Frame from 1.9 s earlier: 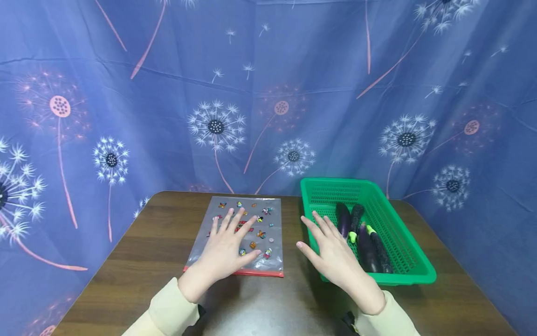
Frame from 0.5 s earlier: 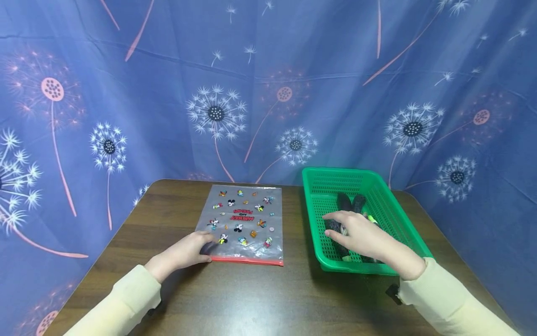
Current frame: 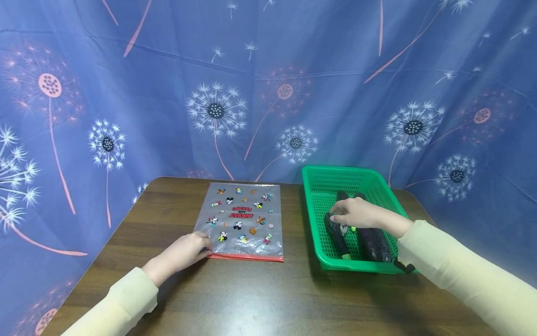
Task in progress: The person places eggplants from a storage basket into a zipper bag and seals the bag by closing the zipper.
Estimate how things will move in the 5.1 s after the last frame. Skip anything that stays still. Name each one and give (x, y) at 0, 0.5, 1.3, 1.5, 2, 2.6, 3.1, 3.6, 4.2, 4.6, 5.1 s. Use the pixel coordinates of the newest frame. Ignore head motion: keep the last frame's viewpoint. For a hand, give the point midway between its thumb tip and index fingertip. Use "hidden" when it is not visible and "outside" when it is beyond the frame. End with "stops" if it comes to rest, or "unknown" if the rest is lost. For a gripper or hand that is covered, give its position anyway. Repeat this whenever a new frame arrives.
dark eggplant with bright green stem: (337, 237) (337, 237) (337, 237) (337, 237) (335, 230) (327, 224) (328, 216) (334, 214) (338, 200) (332, 190) (303, 203)
left hand: (212, 257) (209, 251) (211, 244) (211, 245) (212, 244) (210, 244) (208, 243) (209, 242) (208, 238) (209, 236) (209, 233)
right hand: (336, 218) (340, 222) (345, 242) (346, 244) (346, 245) (334, 234) (332, 221) (339, 219) (345, 204) (342, 196) (319, 211)

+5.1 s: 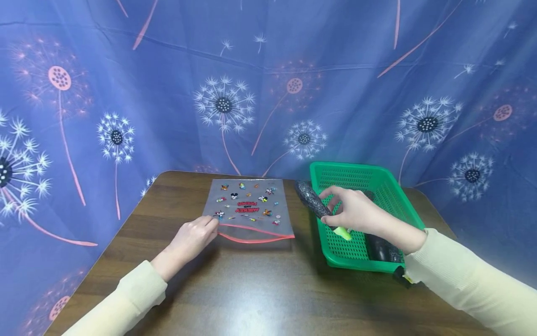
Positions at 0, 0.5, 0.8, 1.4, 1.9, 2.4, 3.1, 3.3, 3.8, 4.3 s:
dark eggplant with bright green stem: (319, 208) (292, 223) (281, 233) (268, 248) (258, 241) (256, 238) (261, 239) (261, 239) (262, 242) (259, 234)
left hand: (216, 229) (218, 225) (218, 222) (222, 226) (225, 227) stops
right hand: (328, 210) (303, 229) (291, 239) (274, 252) (265, 245) (263, 245) (267, 246) (270, 252) (274, 264) (271, 254)

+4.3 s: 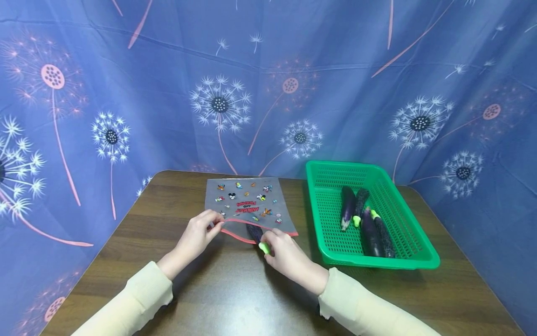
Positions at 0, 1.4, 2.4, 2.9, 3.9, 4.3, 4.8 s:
dark eggplant with bright green stem: (256, 232) (246, 213) stops
right hand: (268, 252) (262, 237) (267, 240) (285, 232) (350, 202) (356, 200) (353, 194)

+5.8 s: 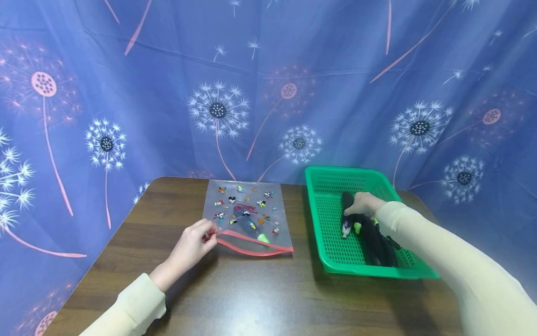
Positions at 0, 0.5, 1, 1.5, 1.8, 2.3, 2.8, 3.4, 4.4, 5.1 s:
glossy purple eggplant with pale stem: (347, 213) (345, 213) (346, 214) (347, 214) (348, 212) (349, 208) (351, 204) (356, 200) (358, 189) (351, 184)
right hand: (357, 210) (352, 217) (353, 218) (352, 220) (354, 217) (360, 216) (366, 212) (371, 200) (374, 190) (369, 186)

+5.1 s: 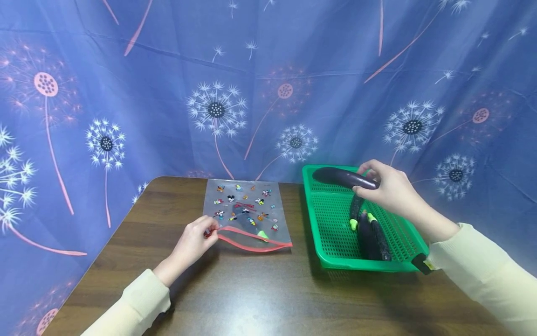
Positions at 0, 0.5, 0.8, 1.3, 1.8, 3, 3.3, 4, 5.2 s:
glossy purple eggplant with pale stem: (345, 178) (324, 194) (312, 206) (289, 229) (270, 244) (263, 239) (265, 241) (269, 249) (262, 242)
right hand: (363, 183) (343, 200) (331, 214) (305, 237) (284, 251) (270, 241) (272, 246) (289, 262) (285, 254)

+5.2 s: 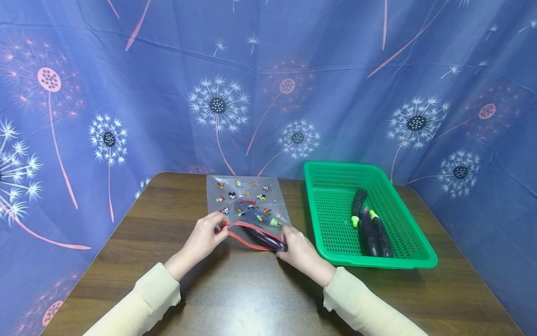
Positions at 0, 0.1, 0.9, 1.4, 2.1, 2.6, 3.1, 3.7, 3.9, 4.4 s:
glossy purple eggplant with pale stem: (263, 238) (264, 238) (256, 233) (251, 229) stops
right hand: (286, 251) (288, 253) (284, 249) (280, 247) (282, 246) (281, 248) (289, 238) (335, 200) (348, 191) (361, 185)

